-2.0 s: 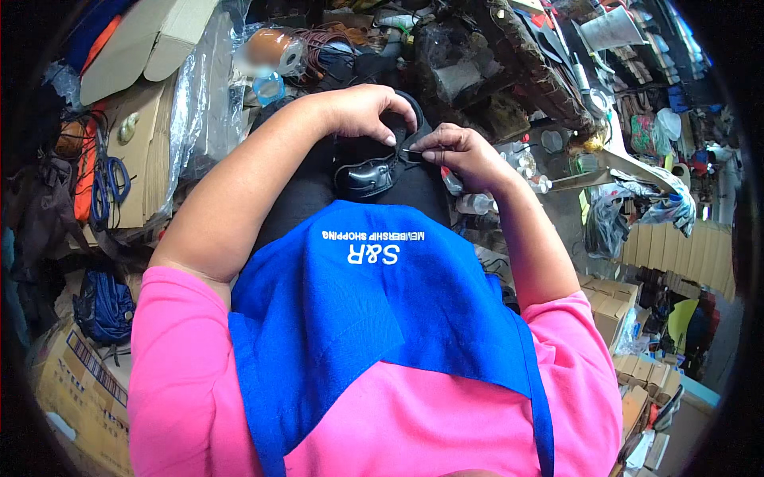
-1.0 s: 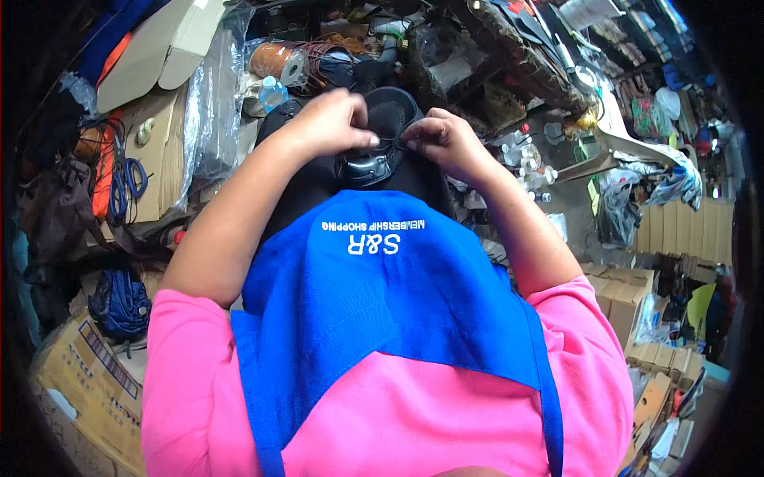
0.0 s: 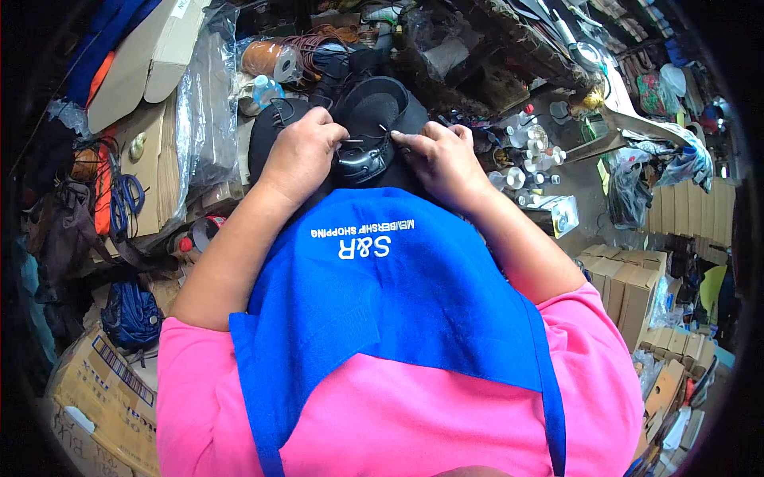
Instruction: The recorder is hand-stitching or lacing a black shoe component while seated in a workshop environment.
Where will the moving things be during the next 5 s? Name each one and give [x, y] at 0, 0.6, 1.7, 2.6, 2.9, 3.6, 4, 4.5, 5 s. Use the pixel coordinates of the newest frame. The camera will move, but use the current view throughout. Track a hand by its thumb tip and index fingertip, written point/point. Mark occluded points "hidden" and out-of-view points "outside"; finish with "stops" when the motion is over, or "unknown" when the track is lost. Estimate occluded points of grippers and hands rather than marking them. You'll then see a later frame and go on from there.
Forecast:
black stitching thread: [284, 110] [280, 109] [282, 106] [400, 136] [403, 139] [387, 131] [370, 127] [360, 126] [346, 124]
metal sewing needle: [384, 129] [390, 132] [394, 131] [369, 130] [375, 131] hidden hidden hidden hidden
metal sewing needle: [353, 141] [377, 132] [378, 133] [403, 129] [412, 131] hidden hidden hidden hidden
left hand: [336, 143]/[343, 136] [356, 134]/[366, 125] [358, 139]/[365, 127] [356, 135]/[353, 131] [359, 133]/[362, 127] [364, 133]/[363, 128] [226, 130]/[230, 124] [237, 141]/[240, 130] unknown
right hand: [414, 156]/[397, 138] [420, 134]/[400, 131] [416, 143]/[402, 128] [413, 133]/[419, 131] [419, 152]/[425, 140] [414, 134]/[407, 127] [474, 124]/[473, 121] [448, 153]/[443, 140] [565, 196]/[564, 191]

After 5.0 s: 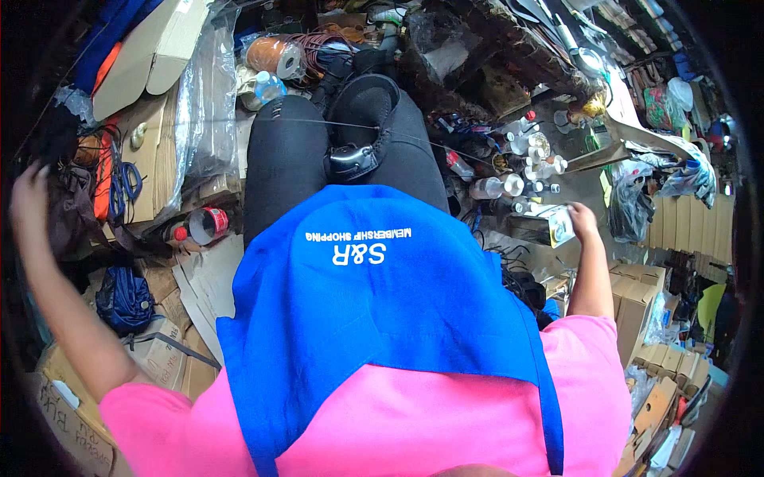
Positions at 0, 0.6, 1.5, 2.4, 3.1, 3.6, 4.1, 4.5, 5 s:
black shoe: [359, 131] [367, 141] [367, 142] [372, 131] [368, 128] [368, 128] [369, 154] [372, 138] [371, 136]
black stitching thread: [352, 125] [405, 136] [385, 138] [400, 132] [369, 117] [373, 122] [290, 111] [408, 140] [404, 139]
right hand: [564, 210]/[564, 205] [418, 125]/[413, 119] [409, 145]/[401, 143] [415, 128]/[427, 126] [471, 102]/[463, 130] [489, 149]/[484, 151] [405, 144]/[414, 137] [426, 137]/[418, 125] [421, 136]/[411, 125]

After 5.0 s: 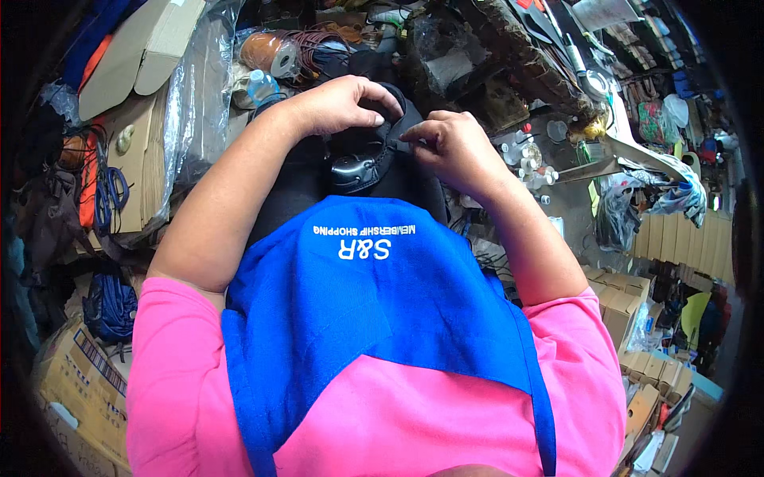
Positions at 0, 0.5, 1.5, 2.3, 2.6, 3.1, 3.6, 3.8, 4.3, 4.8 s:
black stitching thread: [400, 153] [400, 153] [270, 112] [272, 114] [267, 116] stops
metal sewing needle: hidden hidden hidden hidden [367, 131] [372, 136] [380, 138] [372, 141] [392, 139] [411, 138]
metal sewing needle: [400, 141] [396, 139] [393, 140] [381, 137] [381, 138] [389, 137] [393, 138] [397, 140] hidden hidden
left hand: [378, 127]/[398, 115] [372, 135]/[398, 113] [373, 133]/[393, 101] [331, 140]/[357, 129] [339, 138]/[351, 131] [346, 142]/[363, 131] [365, 140]/[380, 132] [360, 147]/[375, 133] [374, 142]/[371, 137] [372, 135]/[373, 130]
right hand: [419, 151]/[409, 138] [414, 144]/[405, 137] [418, 149]/[405, 139] [413, 167]/[394, 147] [416, 161]/[397, 143] [430, 144]/[398, 136] [411, 148]/[394, 137] [411, 156]/[397, 139] [393, 143]/[399, 139] [414, 156]/[419, 152]

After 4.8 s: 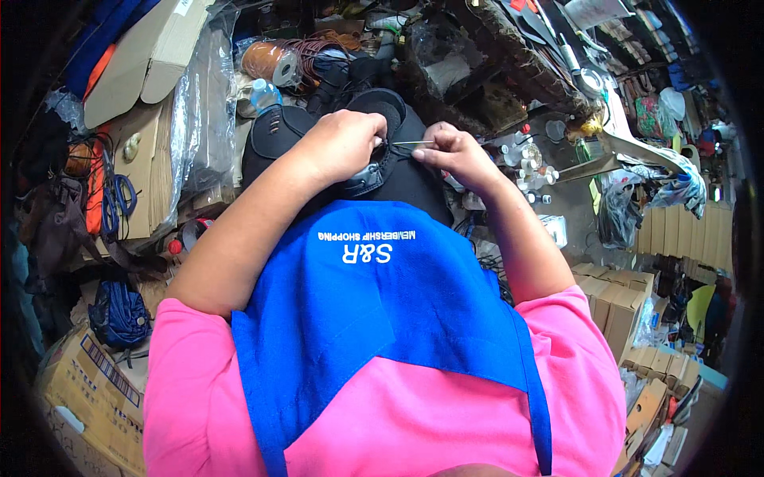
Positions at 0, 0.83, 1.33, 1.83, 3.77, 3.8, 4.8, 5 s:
black shoe: [375, 153] [369, 136] [369, 136] [369, 136] [368, 156] [368, 159] [360, 143] [360, 143]
black stitching thread: [272, 126] [363, 143] [318, 124] [329, 142] [386, 153] [385, 153] [366, 141] [371, 138]
left hand: [375, 140]/[376, 135] [296, 145]/[302, 139] [367, 183]/[363, 185] unknown
right hand: [417, 160]/[422, 155] [444, 147]/[435, 139] [393, 139]/[394, 139] [570, 217]/[572, 210] [394, 150]/[395, 143] [398, 145]/[397, 140] [477, 116]/[473, 147] [470, 157]/[461, 155]

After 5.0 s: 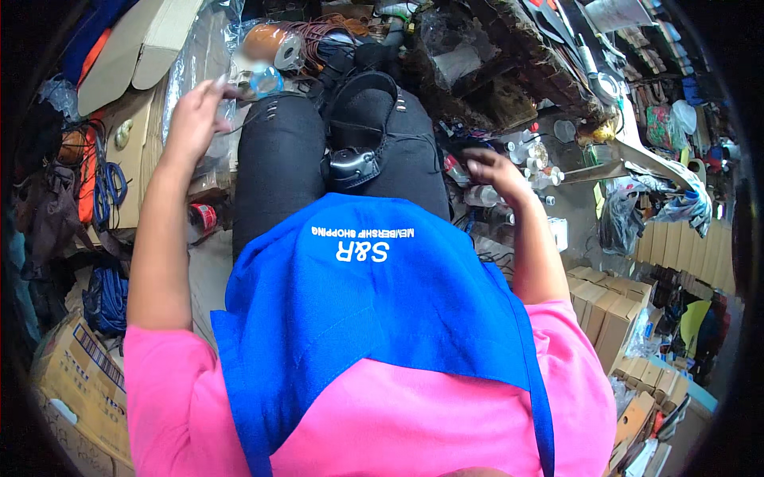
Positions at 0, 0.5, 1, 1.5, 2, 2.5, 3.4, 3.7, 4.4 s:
black shoe: [358, 134] [374, 130] [375, 138] [366, 149] [365, 147] [364, 146] [370, 139] stops
black stitching thread: [370, 129] [393, 141] [272, 115] [411, 152] [405, 153] [400, 148] [263, 130] stops
metal sewing needle: hidden hidden hidden [414, 139] [405, 142] [399, 137] [383, 135] stops
left hand: [232, 79]/[238, 96] [351, 184]/[353, 153] [371, 146]/[368, 126] [388, 124]/[397, 107] [383, 130]/[396, 121] [383, 132]/[401, 120] [333, 133]/[361, 118] [338, 146]/[344, 136] [349, 156]/[351, 147]
right hand: [473, 153]/[465, 150] [395, 125]/[410, 109] [396, 134]/[422, 125] [432, 161]/[435, 156] [427, 156]/[413, 141] [418, 146]/[408, 135] [413, 158]/[400, 141] [409, 165]/[395, 143] [418, 168]/[399, 147]

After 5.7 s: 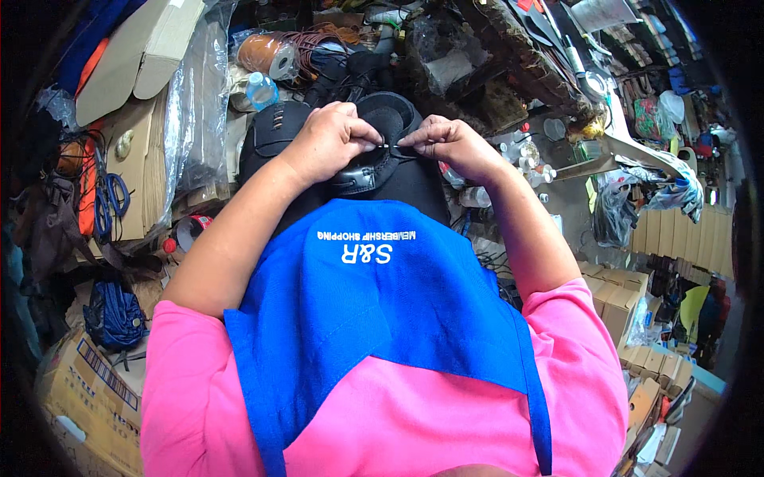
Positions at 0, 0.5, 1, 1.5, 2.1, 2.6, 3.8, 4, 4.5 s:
black shoe: [374, 149] [374, 150] [372, 143] [377, 146] [371, 143] [366, 190] [372, 155] stops
black stitching thread: [267, 138] [270, 140] [377, 143] [415, 139] [381, 142] [277, 134] [405, 147] [403, 147] [396, 155]
metal sewing needle: [394, 145] [381, 144] [371, 143] hidden hidden hidden hidden hidden hidden
metal sewing needle: [381, 145] [401, 144] [403, 140] hidden hidden hidden [402, 139] [398, 141] [392, 143]
left hand: [367, 149]/[375, 142] [369, 152]/[375, 140] [361, 151]/[355, 144] [372, 146]/[375, 139] [348, 146]/[347, 141] [411, 141]/[413, 147] [381, 137]/[386, 120] [385, 141]/[386, 131] [382, 147]/[391, 138]
right hand: [419, 153]/[401, 145] [407, 152]/[403, 138] [411, 147]/[417, 144] [446, 149]/[447, 148] [422, 145]/[412, 139] [428, 75]/[408, 87] [420, 142]/[416, 132] [415, 141]/[411, 133] [415, 164]/[404, 152]

